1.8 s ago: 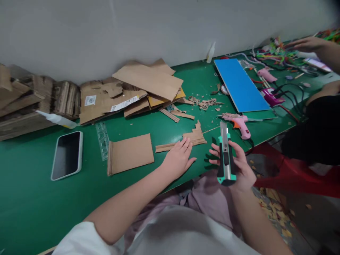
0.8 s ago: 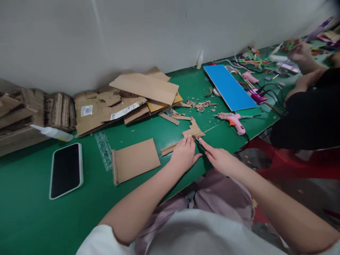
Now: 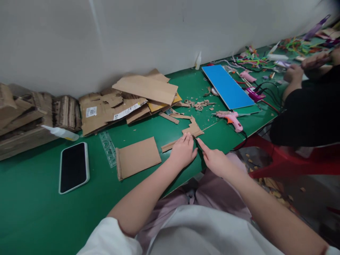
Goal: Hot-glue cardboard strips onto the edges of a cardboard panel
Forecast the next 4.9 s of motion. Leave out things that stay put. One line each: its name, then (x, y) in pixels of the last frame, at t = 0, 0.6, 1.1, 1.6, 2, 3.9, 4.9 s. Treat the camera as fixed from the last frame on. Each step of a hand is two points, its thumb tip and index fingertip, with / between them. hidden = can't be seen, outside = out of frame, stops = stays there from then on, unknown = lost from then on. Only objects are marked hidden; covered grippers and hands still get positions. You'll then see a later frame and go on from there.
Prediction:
black and green utility knife: (201, 149) (205, 145) (201, 144) (200, 144) (198, 142) (211, 155) (209, 154)
left hand: (196, 149)/(192, 136) (190, 148)/(191, 137) (191, 147)/(191, 137) (190, 147)/(191, 137) (172, 142)/(172, 130) unknown

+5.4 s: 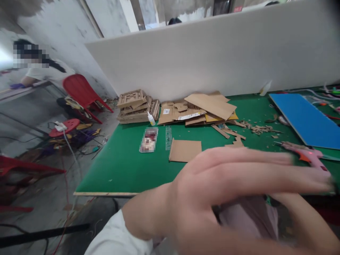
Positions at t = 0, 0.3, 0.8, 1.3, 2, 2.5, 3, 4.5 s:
black and green utility knife: (254, 173) (250, 169) (244, 162) (242, 163) (246, 169) (262, 167) (265, 159) (259, 160)

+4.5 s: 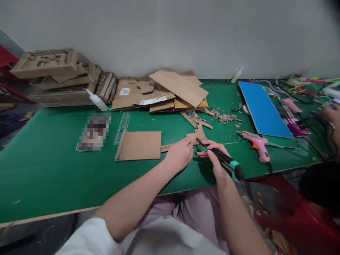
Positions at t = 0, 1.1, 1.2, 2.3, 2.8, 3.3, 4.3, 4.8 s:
black and green utility knife: (221, 157) (218, 161) (217, 163) (174, 129) (184, 131) stops
pink hot glue gun with orange trigger: (258, 143) (258, 143) (258, 143) (258, 143) (258, 142) (262, 139) (251, 123) (288, 132)
left hand: (193, 150)/(194, 143) (192, 149)/(193, 141) (192, 148)/(193, 141) (191, 153)/(192, 150) (193, 151)/(195, 145) (192, 151)/(195, 145) (193, 151)/(195, 145) (186, 127)/(187, 124)
right hand: (211, 149)/(207, 148) (204, 152)/(205, 152) (204, 154)/(204, 155) (179, 132)/(183, 129) (260, 142)/(264, 152) (259, 139)/(257, 144) (251, 128)/(259, 130) (272, 133)/(270, 137)

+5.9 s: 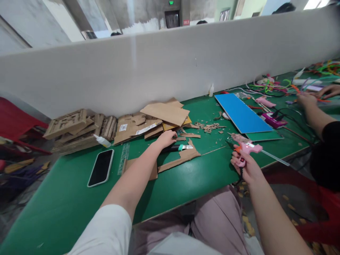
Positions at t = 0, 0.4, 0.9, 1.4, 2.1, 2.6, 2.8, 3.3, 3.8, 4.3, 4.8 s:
pink hot glue gun with orange trigger: (246, 148) (244, 153) (174, 163) (189, 170) (244, 155) (245, 149) (244, 149) (241, 140) stops
rectangular cardboard panel: (142, 170) (142, 170) (134, 178) (122, 196) (201, 162) (208, 168) (209, 175) (208, 166) (202, 162) (197, 172) (189, 168)
left hand: (176, 139)/(177, 136) (132, 156)/(126, 152) (124, 178)/(125, 177) (119, 190)/(111, 181) (186, 169)/(183, 162) (191, 180)/(176, 159) (191, 185)/(184, 164) (194, 170)/(193, 169) (190, 167)/(189, 166) (184, 179)/(184, 176) (181, 176)/(180, 172)
right hand: (238, 151)/(236, 146) (233, 155)/(232, 151) (165, 173)/(169, 165) (177, 178)/(180, 170) (232, 158)/(231, 154) (241, 147)/(237, 156) (239, 147)/(239, 159) (234, 142)/(240, 149) (252, 153)/(257, 150) (180, 141)/(179, 141) (179, 138)/(180, 137)

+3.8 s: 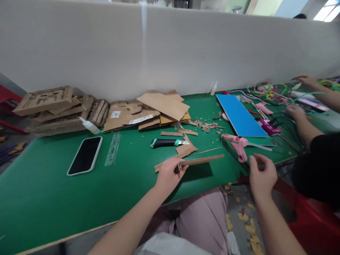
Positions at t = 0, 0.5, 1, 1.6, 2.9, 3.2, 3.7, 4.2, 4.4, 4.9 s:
rectangular cardboard panel: (200, 161) (195, 170) (189, 165) (182, 170) (176, 161) (183, 163) (185, 173) (184, 174) (185, 175) (189, 170)
narrow cardboard strip: (172, 134) (171, 133) (173, 128) (181, 163) (194, 145) (188, 170) (187, 165) (185, 168) (186, 168) (187, 170)
left hand: (186, 165)/(185, 164) (178, 176)/(178, 174) (174, 173)/(173, 169) (173, 171)/(172, 164) (163, 172)/(160, 168) (172, 168)/(171, 160) (176, 169)/(177, 166) (176, 170)/(178, 169) (176, 170)/(179, 167) (174, 176)/(180, 168)
right hand: (249, 157)/(253, 154) (177, 137)/(176, 137) (176, 133)/(177, 132) (195, 163)/(182, 159) (195, 155)/(197, 153) (197, 167)/(195, 165) (202, 162)/(189, 159) (198, 167)/(188, 164) (199, 167)/(189, 163) (199, 170)/(189, 165)

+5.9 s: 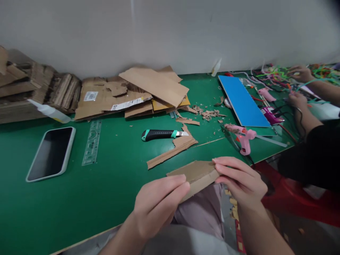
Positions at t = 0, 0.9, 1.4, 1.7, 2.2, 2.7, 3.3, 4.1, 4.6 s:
rectangular cardboard panel: (191, 171) (191, 169) (198, 168) (195, 171) (175, 180) (174, 181) (173, 184) (197, 169) (200, 169)
narrow cardboard strip: (201, 184) (203, 183) (204, 177) (280, 148) (199, 167) (187, 179) (182, 187) (198, 182) (231, 147)
left hand: (175, 194)/(187, 187) (188, 201)/(186, 185) (178, 182)/(185, 178) (182, 178)/(182, 174) (181, 179)/(183, 173) (178, 178)/(184, 174) (175, 182)/(184, 177) (175, 187)/(188, 186) (178, 179)/(181, 173)
right hand: (216, 178)/(219, 167) (217, 181)/(219, 165) (218, 179)/(220, 166) (320, 148)/(323, 135) (197, 176)/(188, 171) (198, 177)/(187, 171) (194, 183)/(182, 178) (218, 174)/(212, 169) (232, 162)/(232, 156)

